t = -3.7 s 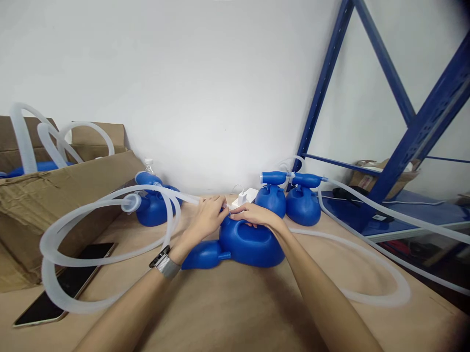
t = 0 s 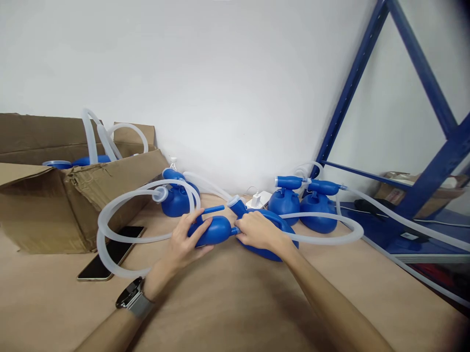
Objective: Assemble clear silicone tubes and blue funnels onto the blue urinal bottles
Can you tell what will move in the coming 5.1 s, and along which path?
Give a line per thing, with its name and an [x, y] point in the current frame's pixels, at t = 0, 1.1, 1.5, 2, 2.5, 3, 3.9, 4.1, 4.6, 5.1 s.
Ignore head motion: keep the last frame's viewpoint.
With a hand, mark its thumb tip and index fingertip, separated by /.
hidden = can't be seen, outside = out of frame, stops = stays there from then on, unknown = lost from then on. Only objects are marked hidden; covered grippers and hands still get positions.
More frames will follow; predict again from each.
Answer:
blue funnel: [211, 231] [198, 224] [199, 231] [201, 231] [200, 230] [200, 230] [198, 231] [197, 231] [199, 233] [196, 226]
clear silicone tube: [358, 231] [343, 230] [344, 235] [345, 230] [343, 224] [343, 224] [342, 228] [342, 224] [346, 228] [327, 195]
left hand: [213, 239]/[213, 219] [202, 230]/[198, 211] [205, 240]/[199, 216] [204, 240]/[200, 216] [204, 240]/[198, 215] [204, 240]/[199, 215] [202, 244]/[197, 215] [200, 242]/[196, 214] [201, 243]/[198, 216] [201, 237]/[193, 212]
right hand: [239, 232]/[240, 235] [235, 221]/[242, 226] [232, 233]/[237, 237] [234, 238]/[229, 231] [233, 230]/[235, 229] [235, 228]/[237, 228] [231, 232]/[229, 228] [234, 233]/[237, 225] [227, 237]/[231, 235] [220, 244]/[226, 242]

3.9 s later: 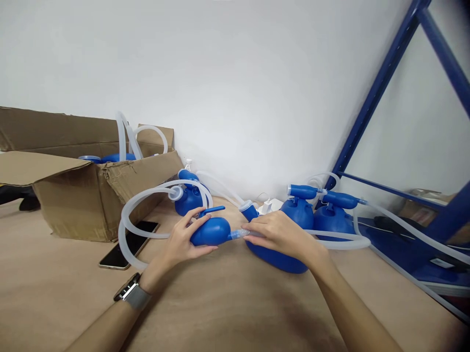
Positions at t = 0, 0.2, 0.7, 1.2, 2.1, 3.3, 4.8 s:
clear silicone tube: [366, 242] [365, 238] [369, 242] [350, 206] [366, 235] [370, 245] [371, 249]
left hand: [215, 244]/[212, 215] [213, 243]/[211, 215] [214, 244]/[212, 217] [214, 238]/[209, 212] [219, 249]/[217, 221] stops
right hand: [245, 235]/[242, 231] [247, 237]/[250, 229] [240, 240]/[243, 239] [237, 245]/[242, 245] [245, 243]/[239, 253] [240, 247]/[244, 264] [240, 246]/[237, 259]

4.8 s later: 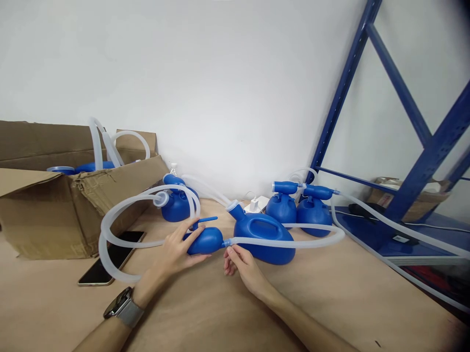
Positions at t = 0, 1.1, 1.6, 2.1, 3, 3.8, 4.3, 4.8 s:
blue urinal bottle: [264, 238] [263, 235] [267, 237] [261, 242] [264, 253] [265, 240] [243, 236] [229, 232]
blue funnel: [205, 241] [165, 210] [182, 244] [201, 281] [236, 211] [247, 199] [215, 198] [215, 195]
clear silicone tube: [340, 234] [285, 176] [317, 195] [349, 214] [313, 201] [344, 214] [344, 216] [332, 217]
left hand: [206, 249]/[205, 225] [175, 219]/[153, 200] unknown
right hand: [227, 245]/[225, 258] [266, 216]/[267, 219] [265, 216]/[267, 220] [256, 221]/[258, 218] [257, 236]/[254, 225] [259, 226]/[261, 221] [234, 253]/[233, 230] [250, 243]/[254, 229]

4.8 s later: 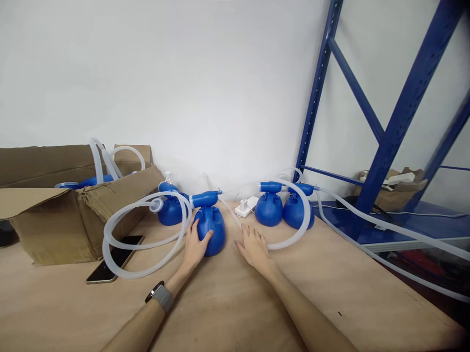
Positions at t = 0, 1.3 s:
blue urinal bottle: [211, 228] [205, 206]
blue funnel: [205, 198] [202, 186]
clear silicone tube: [306, 210] [271, 218]
left hand: [209, 229]/[199, 217] [208, 216]/[202, 204]
right hand: [238, 239]/[241, 226] [219, 257]/[211, 258]

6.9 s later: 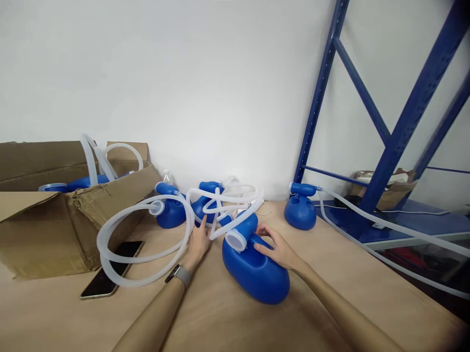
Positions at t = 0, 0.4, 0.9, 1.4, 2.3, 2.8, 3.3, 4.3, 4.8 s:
blue urinal bottle: [256, 270] [246, 269] [237, 276] [238, 274] [237, 275] [239, 273] [239, 272] [242, 271] [243, 271]
blue funnel: [245, 228] [232, 223] [219, 228] [217, 229] [219, 223] [222, 221] [225, 221] stops
clear silicone tube: [258, 201] [269, 195] [271, 199] [273, 200] [274, 201] [274, 204] stops
translucent round cap: [236, 241] [221, 233] [208, 230] [208, 230] [209, 222] [204, 227] [200, 252] [201, 249] [201, 247]
left hand: [210, 230]/[205, 217] [213, 245]/[213, 234] [219, 239]/[212, 221] [219, 240]/[207, 226] [201, 215]/[204, 215] [197, 217]/[199, 218] [196, 235]/[199, 238] [217, 227]/[216, 232] [224, 229]/[214, 234]
right hand: [253, 242]/[254, 236] [231, 235]/[235, 212] [214, 241]/[212, 218] [216, 241]/[212, 222] [213, 233]/[214, 214] [214, 233]/[214, 212] [217, 233]/[218, 215] unknown

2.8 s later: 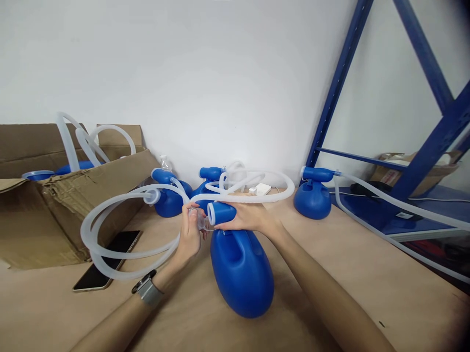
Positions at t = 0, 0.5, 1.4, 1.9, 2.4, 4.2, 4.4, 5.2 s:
blue urinal bottle: [243, 272] [244, 270] [247, 270] [249, 270] [255, 268] [258, 269] [252, 271] [262, 261]
blue funnel: [224, 212] [227, 212] [229, 213] [230, 214] [231, 216] [240, 213] [235, 213] [204, 221]
translucent round cap: [201, 221] [197, 249] stops
white silicone ring: [211, 213] [215, 214] [216, 215] [217, 215] [216, 225] [208, 246] stops
left hand: [195, 207]/[197, 208] [194, 227]/[199, 230] [218, 220]/[217, 225] [226, 222]/[215, 227] [225, 232]/[211, 236] [237, 222]/[230, 221] [233, 220]/[229, 215] [203, 233]/[206, 209]

